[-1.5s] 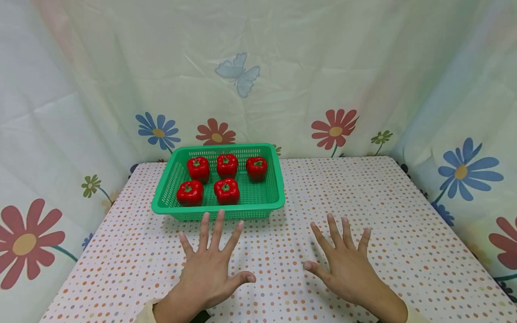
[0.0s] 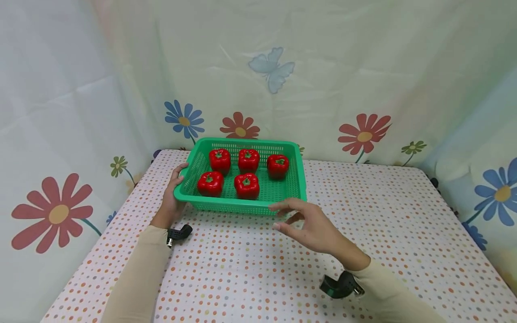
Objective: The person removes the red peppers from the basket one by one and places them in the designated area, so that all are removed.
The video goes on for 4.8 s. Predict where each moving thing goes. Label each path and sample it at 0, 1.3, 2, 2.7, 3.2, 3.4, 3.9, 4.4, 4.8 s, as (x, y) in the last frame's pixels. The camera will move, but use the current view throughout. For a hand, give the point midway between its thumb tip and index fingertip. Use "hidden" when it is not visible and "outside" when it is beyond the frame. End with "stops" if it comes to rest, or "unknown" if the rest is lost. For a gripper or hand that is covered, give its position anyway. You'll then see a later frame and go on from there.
red bell pepper: (247, 186) (246, 185) (248, 186) (251, 178) (279, 162) (298, 153) (326, 159) (321, 166) (322, 167)
right hand: (284, 218) (255, 183) (257, 186) (259, 177) (289, 159) (308, 152) (338, 154) (333, 161) (334, 161)

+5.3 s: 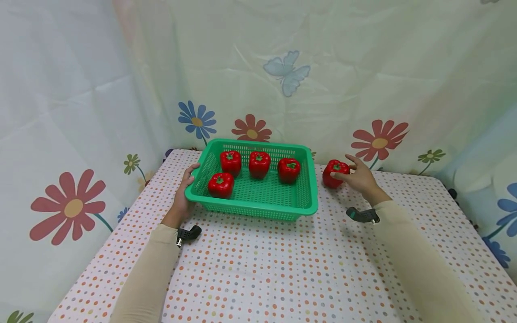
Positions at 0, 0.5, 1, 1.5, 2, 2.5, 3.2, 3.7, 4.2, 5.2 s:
red bell pepper: (221, 186) (221, 186) (221, 186) (221, 186) (221, 186) (220, 184) (219, 183) (219, 183) (221, 178) (261, 179)
right hand: (352, 163) (346, 149) (300, 150) (249, 170) (239, 173) (233, 177) (230, 182) (230, 181) (231, 178) (269, 177)

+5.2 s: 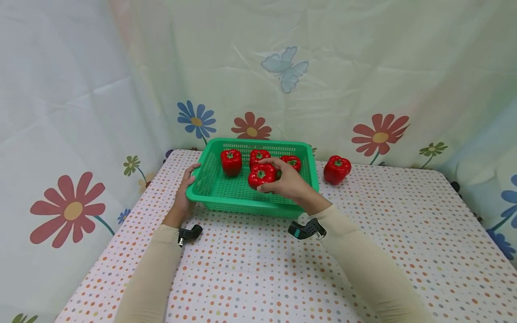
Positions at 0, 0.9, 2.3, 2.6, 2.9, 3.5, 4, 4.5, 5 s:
red bell pepper: (263, 177) (330, 173) (375, 176) stops
right hand: (270, 174) (343, 167) (390, 168) (390, 169) (391, 171) (407, 166) (376, 152) (331, 146) (301, 154)

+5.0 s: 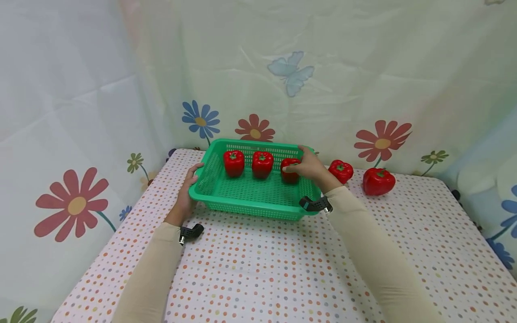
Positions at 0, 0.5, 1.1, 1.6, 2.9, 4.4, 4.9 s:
red bell pepper: (290, 170) (288, 170) (283, 170) (283, 170) (283, 170) (308, 157) (354, 156)
right hand: (304, 156) (298, 158) (293, 163) (295, 165) (295, 167) (322, 154) (367, 150)

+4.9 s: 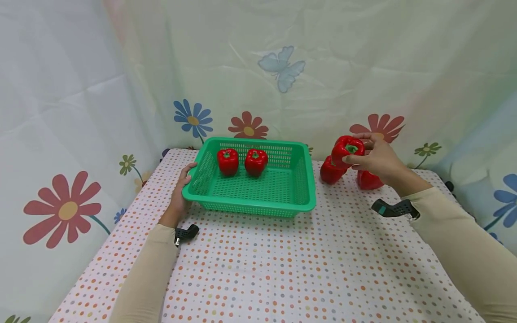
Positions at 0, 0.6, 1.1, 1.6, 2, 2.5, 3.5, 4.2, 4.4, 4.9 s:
red bell pepper: (347, 152) (393, 152) (413, 174) (404, 181) stops
right hand: (359, 146) (410, 145) (434, 167) (422, 176) (422, 177) (424, 147) (272, 142) (267, 155) stops

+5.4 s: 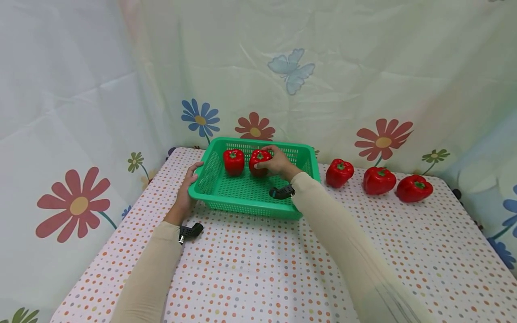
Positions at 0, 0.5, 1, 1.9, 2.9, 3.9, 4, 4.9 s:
red bell pepper: (260, 163) (263, 161) (275, 162) (317, 175) (343, 195) stops
right hand: (270, 158) (272, 156) (286, 156) (329, 168) (354, 189) (354, 185) (356, 181) (272, 154)

